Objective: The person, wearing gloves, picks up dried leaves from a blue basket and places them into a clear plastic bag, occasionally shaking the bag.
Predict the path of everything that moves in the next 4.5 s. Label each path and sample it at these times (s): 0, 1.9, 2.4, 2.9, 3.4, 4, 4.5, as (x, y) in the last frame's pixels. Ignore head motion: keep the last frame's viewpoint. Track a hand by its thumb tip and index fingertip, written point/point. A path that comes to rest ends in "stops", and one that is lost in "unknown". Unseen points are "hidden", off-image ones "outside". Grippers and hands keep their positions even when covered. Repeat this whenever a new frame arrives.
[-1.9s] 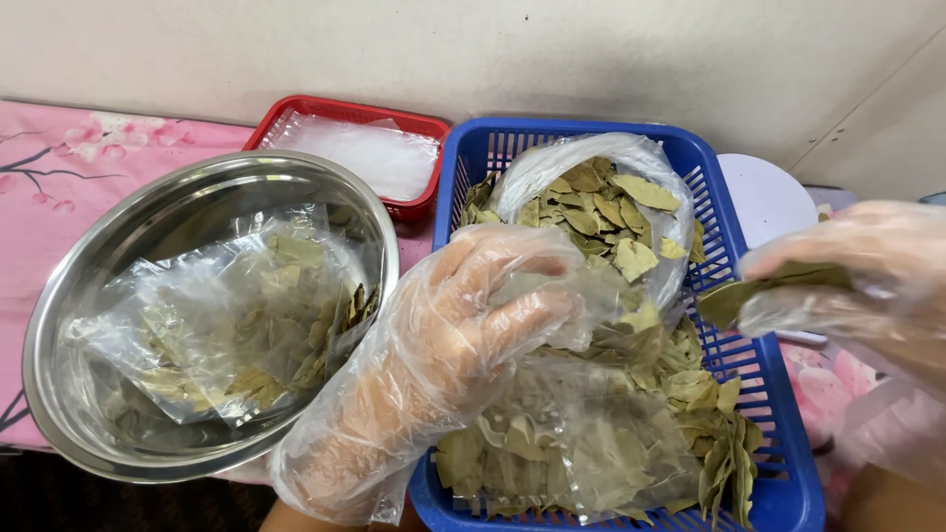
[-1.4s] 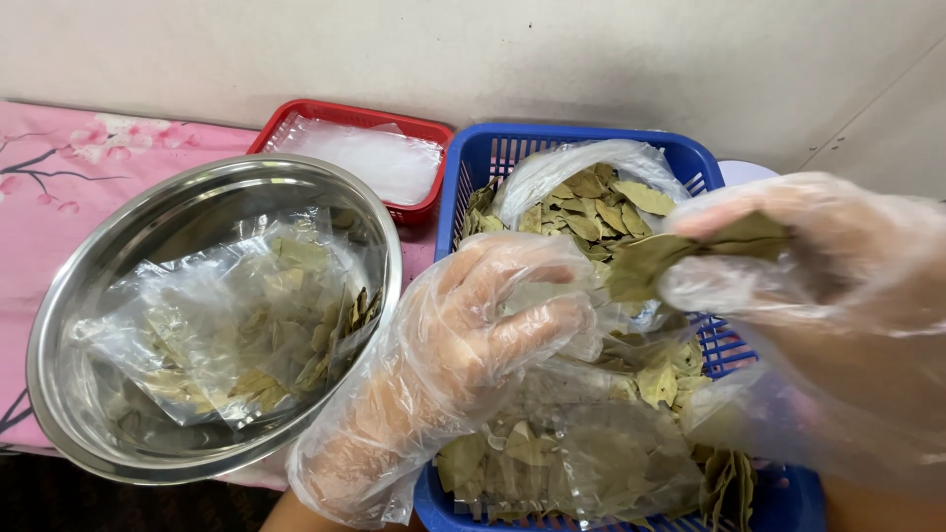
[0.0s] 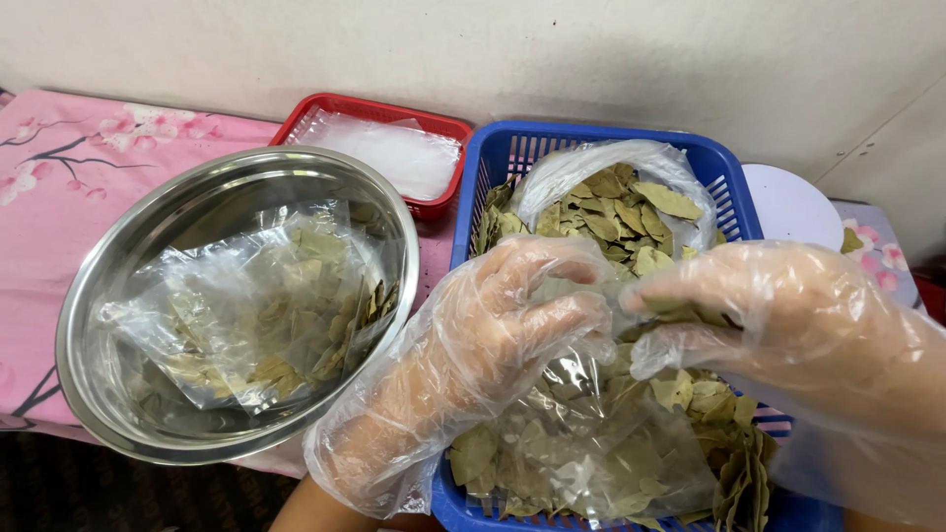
small clear plastic bag: (591, 352) (588, 352) (592, 335) (585, 337) (572, 321) (574, 326) (583, 332)
bunch of dried bay leaves: (665, 318) (616, 321) (611, 320) (590, 341) (576, 330) (577, 337) (587, 351)
pinch of dried bay leaves: hidden hidden hidden hidden hidden (643, 337) (707, 253)
left hand: (589, 312)/(601, 316) (584, 300)/(585, 303) (556, 280)/(568, 280) (540, 275)/(565, 278) (526, 256)/(536, 252) (535, 261)/(545, 264) (555, 284)/(567, 276)
right hand: (654, 355)/(637, 299) (639, 319)/(638, 302) (656, 305)/(637, 263) (684, 327)/(623, 291) (651, 380)/(637, 324) (708, 348)/(652, 309) (714, 242)/(729, 229)

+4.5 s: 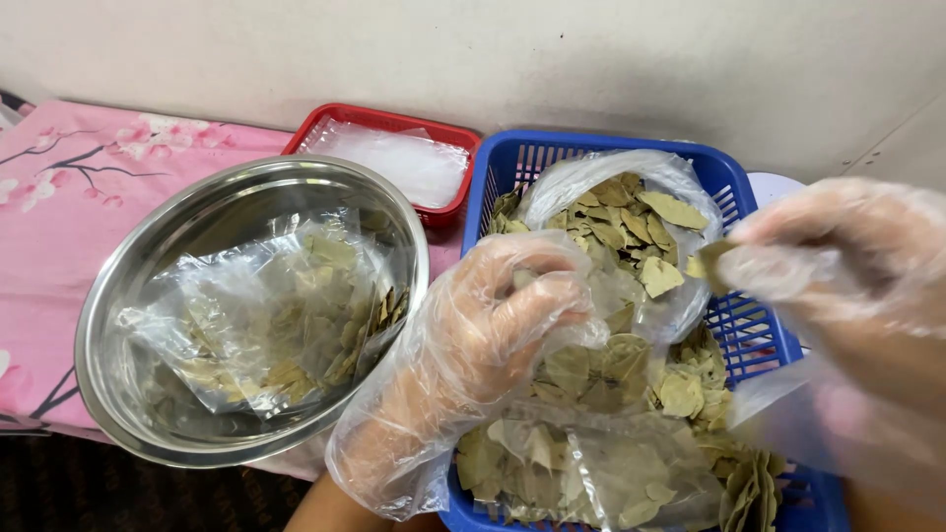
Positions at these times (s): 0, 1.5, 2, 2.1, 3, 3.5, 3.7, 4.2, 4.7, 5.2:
small clear plastic bag: (594, 343) (603, 321) (583, 331) (531, 300) (338, 323) (299, 323) (297, 321) (286, 324) stops
small clear plastic bag: hidden hidden hidden (588, 333) (588, 333) (588, 333) (588, 333) (588, 333) (588, 333) (625, 358)
left hand: (567, 295)/(579, 288) (600, 328)/(572, 209) (559, 304)/(552, 300) (507, 290)/(496, 284) (332, 301)/(311, 332) (320, 314)/(306, 344) (334, 334)/(317, 356) (356, 359)/(272, 299) (515, 345)/(483, 303) (626, 302)/(616, 243)
right hand: (724, 255)/(739, 242) (647, 291)/(667, 284) (651, 299)/(644, 240) (650, 294)/(645, 246) (638, 311)/(631, 277) (643, 307)/(634, 282) (643, 313)/(633, 285) (641, 326)/(629, 286) (636, 361)/(620, 230) (653, 309)/(642, 301)

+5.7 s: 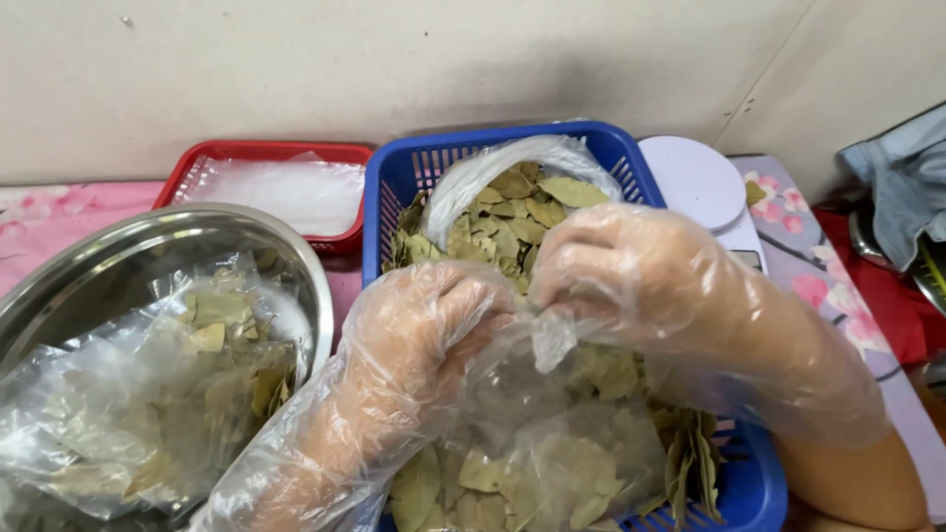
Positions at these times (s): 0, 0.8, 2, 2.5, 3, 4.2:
small clear plastic bag: (517, 384) (519, 364) (508, 371) (511, 340) (511, 373) (518, 401)
left hand: (505, 316)/(504, 304) (486, 303)/(488, 313) (493, 317)/(483, 327) (477, 300)/(469, 326) (510, 346)/(500, 282) (509, 372)/(499, 304)
right hand: (540, 294)/(546, 294) (582, 270)/(562, 238) (579, 274)/(573, 259) (613, 294)/(586, 264) (560, 357)/(609, 314) (544, 383)/(630, 304)

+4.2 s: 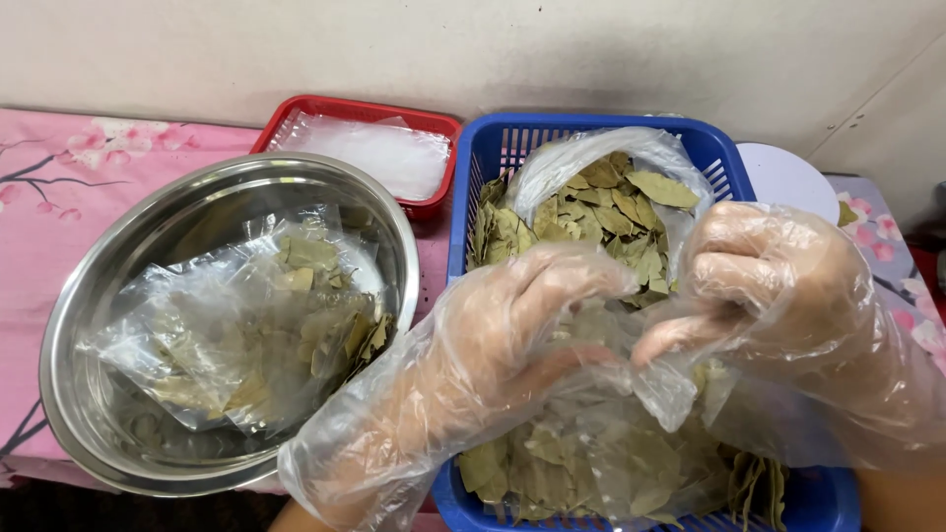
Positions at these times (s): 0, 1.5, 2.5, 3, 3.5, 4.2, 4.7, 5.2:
small clear plastic bag: (613, 384) (593, 388) (596, 354) (613, 363) (622, 355) (629, 362) (625, 345) (632, 338)
large handful of dried bay leaves: hidden hidden hidden hidden hidden (657, 247) (660, 231) (723, 200)
left hand: (614, 354)/(615, 286) (580, 340)/(598, 321) (586, 298)/(580, 289) (590, 308)/(606, 310) (577, 291)/(612, 310) (569, 307)/(620, 316) (557, 300)/(614, 303) (581, 300)/(620, 299)
right hand: (635, 372)/(738, 307) (690, 442)/(703, 406) (654, 292)/(651, 280) (658, 294)/(654, 286) (645, 288)/(607, 230) (659, 321)/(645, 229) (675, 248)/(656, 207) (724, 194)/(756, 218)

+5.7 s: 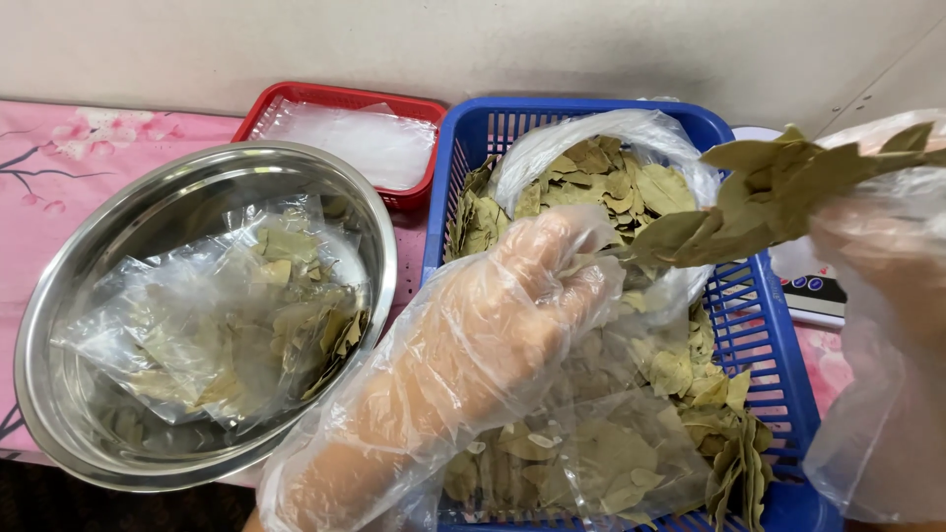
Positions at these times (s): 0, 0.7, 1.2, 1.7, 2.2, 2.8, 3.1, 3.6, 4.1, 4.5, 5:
small clear plastic bag: (599, 340) (618, 351) (615, 360) (618, 359) (607, 348) (602, 352) (605, 345) (589, 337) (588, 342) (593, 348) (596, 358)
large handful of dried bay leaves: (769, 195) (760, 218) (753, 253) (696, 267) (707, 257) (646, 291) (617, 317) (598, 326) hidden hidden hidden
left hand: (583, 289)/(604, 274) (599, 303)/(609, 260) (603, 319)/(619, 299) (602, 313)/(606, 266) (601, 314)/(592, 292) (595, 312)/(599, 291) (588, 308)/(591, 270) (574, 301)/(573, 251) (570, 294)/(568, 267) (576, 309)/(576, 250) (582, 319)/(590, 307)
right hand: (848, 165)/(811, 154) (671, 147)/(611, 142) (790, 279)/(777, 248) (677, 298)/(669, 237) (669, 272)/(661, 194) (659, 301)/(630, 249) (665, 250)/(646, 237) (686, 271)/(641, 239) (646, 278)/(630, 222) (642, 255)/(650, 235) (669, 242)/(643, 245)

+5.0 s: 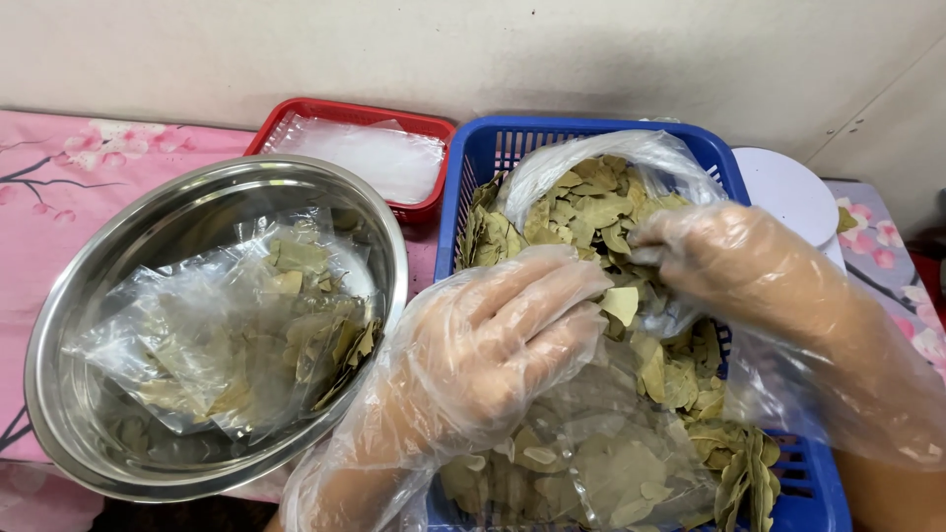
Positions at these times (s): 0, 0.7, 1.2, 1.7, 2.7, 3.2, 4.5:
small clear plastic bag: (599, 362) (597, 359) (590, 344) (584, 352) (586, 357) (594, 359) (586, 309)
pinch of dried bay leaves: (639, 254) (627, 294) hidden hidden hidden hidden hidden
few dried bay leaves: hidden hidden hidden (631, 268) (623, 301) (613, 334) hidden
left hand: (585, 325)/(593, 314) (592, 319)/(591, 261) (575, 310)/(578, 250) (570, 310)/(567, 295) (572, 323)/(572, 264) (588, 336)/(589, 277) (567, 293)/(562, 228)
right hand: (667, 254)/(641, 257) (670, 295)/(667, 280) (659, 277)/(661, 249) (625, 240)/(625, 290) (660, 314)/(639, 279) (628, 332)/(623, 263) (679, 310)/(648, 291)

